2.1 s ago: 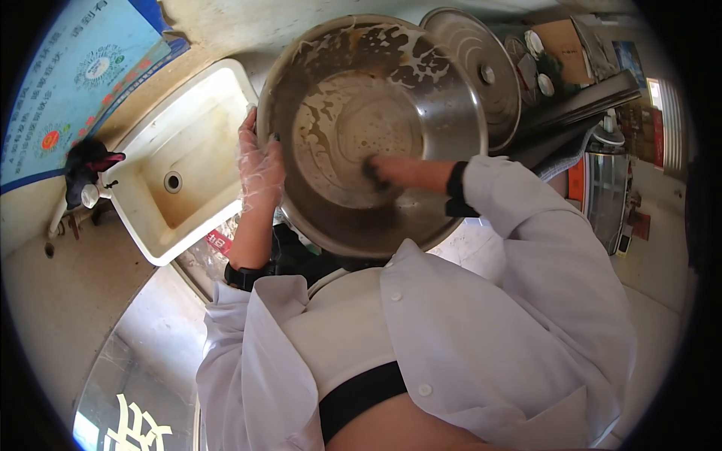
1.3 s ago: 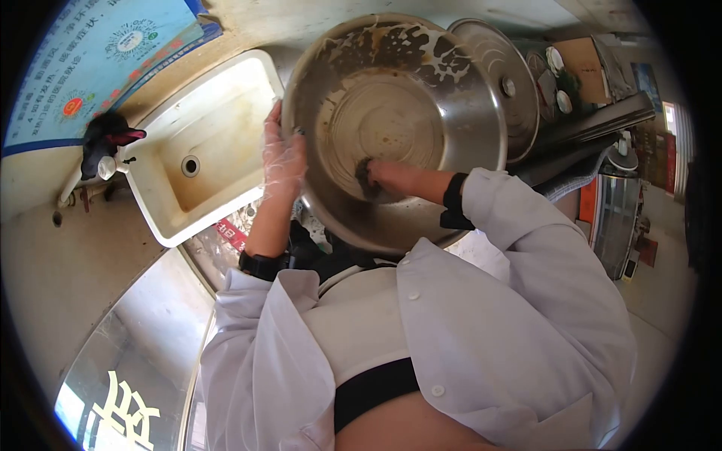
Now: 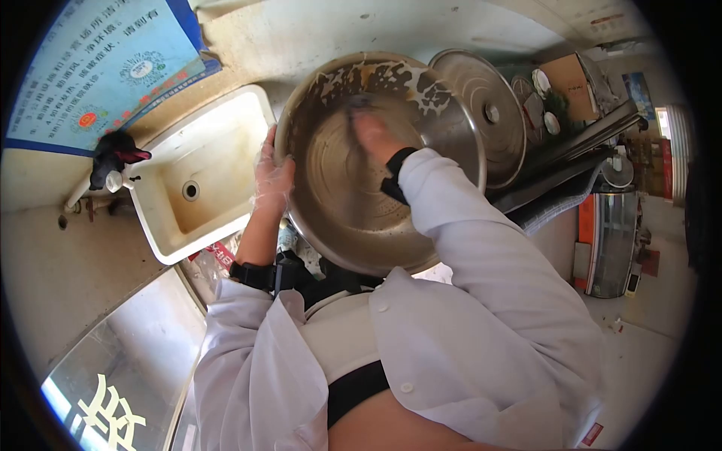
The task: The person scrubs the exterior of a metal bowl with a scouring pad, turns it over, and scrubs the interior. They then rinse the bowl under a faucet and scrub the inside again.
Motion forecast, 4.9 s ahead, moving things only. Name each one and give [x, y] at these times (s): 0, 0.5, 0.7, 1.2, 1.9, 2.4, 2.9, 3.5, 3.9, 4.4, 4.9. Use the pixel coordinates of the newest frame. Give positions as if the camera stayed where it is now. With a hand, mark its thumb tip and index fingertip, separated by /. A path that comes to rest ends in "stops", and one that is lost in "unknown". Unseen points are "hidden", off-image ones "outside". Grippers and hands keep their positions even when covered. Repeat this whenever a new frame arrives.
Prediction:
large metal bowl: [376, 163] [384, 171] [383, 166] [375, 152] [379, 163] [381, 163] [378, 169] [368, 171] [360, 172] [374, 172] [379, 175]
steel wool scouring pad: [358, 107] [410, 204] [385, 224] hidden hidden hidden hidden hidden hidden hidden hidden
left hand: [290, 156]/[275, 123] [291, 154]/[275, 124] [291, 151]/[277, 124] [293, 137]/[292, 124] [293, 155]/[288, 146] [293, 151]/[293, 147] [300, 148]/[298, 142] [298, 174]/[292, 167] [332, 143]/[321, 123] [285, 185]/[264, 172] [296, 202]/[286, 184]
right hand: [357, 117]/[352, 115] [409, 199]/[409, 197] [387, 213]/[389, 211] [378, 210]/[377, 205] [374, 212]/[372, 207] [378, 212]/[376, 205] [377, 205]/[376, 199] [365, 207]/[364, 200] [369, 198]/[367, 191] [376, 177]/[377, 169] [382, 174]/[383, 166]

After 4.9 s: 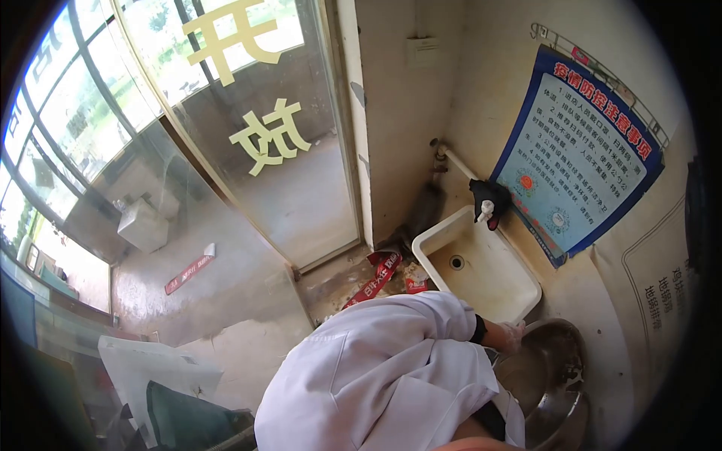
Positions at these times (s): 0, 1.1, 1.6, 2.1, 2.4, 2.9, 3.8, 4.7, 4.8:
steel wool scouring pad: hidden hidden [523, 339] [543, 396] [519, 349] [562, 390] [585, 350] [559, 430] [550, 439]
left hand: [509, 344]/[513, 335] [518, 333]/[525, 316] [526, 333]/[537, 317] stops
right hand: [511, 394]/[513, 393] [485, 393]/[486, 390] [522, 350]/[522, 349] [539, 391]/[538, 391] [520, 354]/[520, 352] [559, 391]/[559, 391] [578, 354]/[586, 348] [552, 434]/[561, 429] [539, 444]/[548, 438]

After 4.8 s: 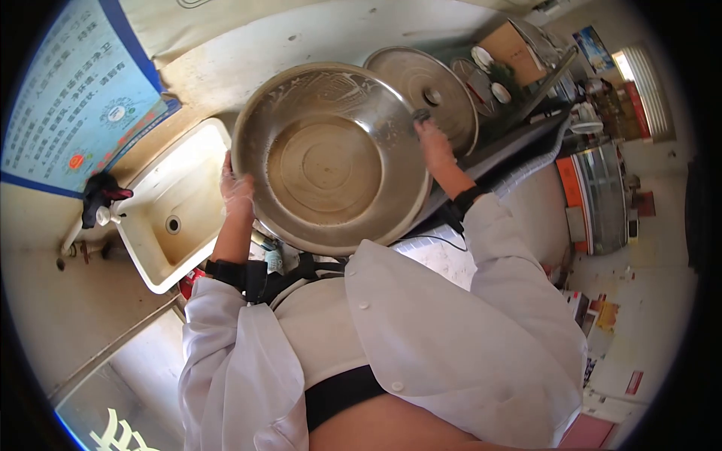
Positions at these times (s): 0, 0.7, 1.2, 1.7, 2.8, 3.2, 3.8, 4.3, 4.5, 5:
steel wool scouring pad: [421, 117] [406, 181] [364, 217] [249, 157] [295, 116] [317, 229] [313, 226] [357, 129] [342, 145] [384, 168]
left hand: [249, 174]/[231, 149] [250, 171]/[233, 148] [249, 170]/[230, 149] [221, 164]/[236, 147] [249, 173]/[237, 163] [249, 172]/[236, 163] [249, 172]/[236, 162] stops
right hand: [421, 133]/[418, 120] [410, 194]/[402, 181] [372, 220]/[366, 216] [249, 175]/[253, 153] [302, 121]/[308, 106] [326, 210]/[325, 208] [322, 225]/[312, 221] [344, 120]/[345, 120] [342, 137]/[339, 135] [377, 161]/[377, 160]

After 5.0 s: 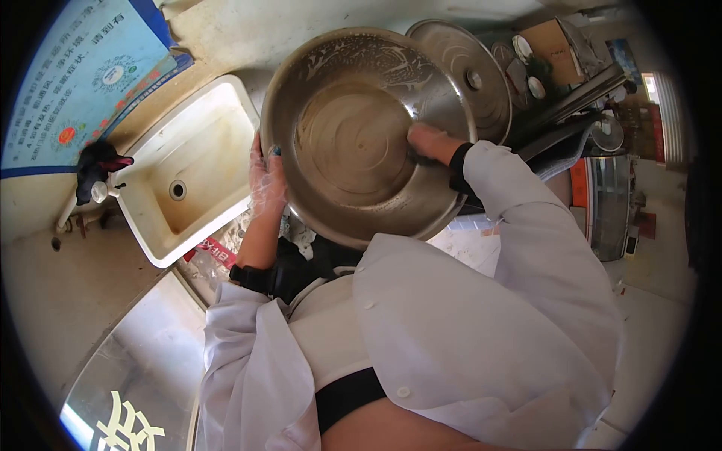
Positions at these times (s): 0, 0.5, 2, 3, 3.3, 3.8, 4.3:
steel wool scouring pad: [419, 150] [299, 112] [391, 223] [460, 159] [425, 220] [291, 172] [397, 222]
left hand: [280, 144]/[262, 128] [281, 157]/[262, 128] [287, 150]/[261, 124] [290, 152]/[265, 125] [287, 146]/[267, 129] [256, 139]/[284, 133] [223, 148]/[249, 136]
right hand: [412, 142]/[412, 140] [314, 107]/[305, 107] [393, 210]/[388, 206] [470, 164]/[471, 158] [440, 226]/[441, 220] [304, 187]/[306, 177] [406, 204]/[402, 197]

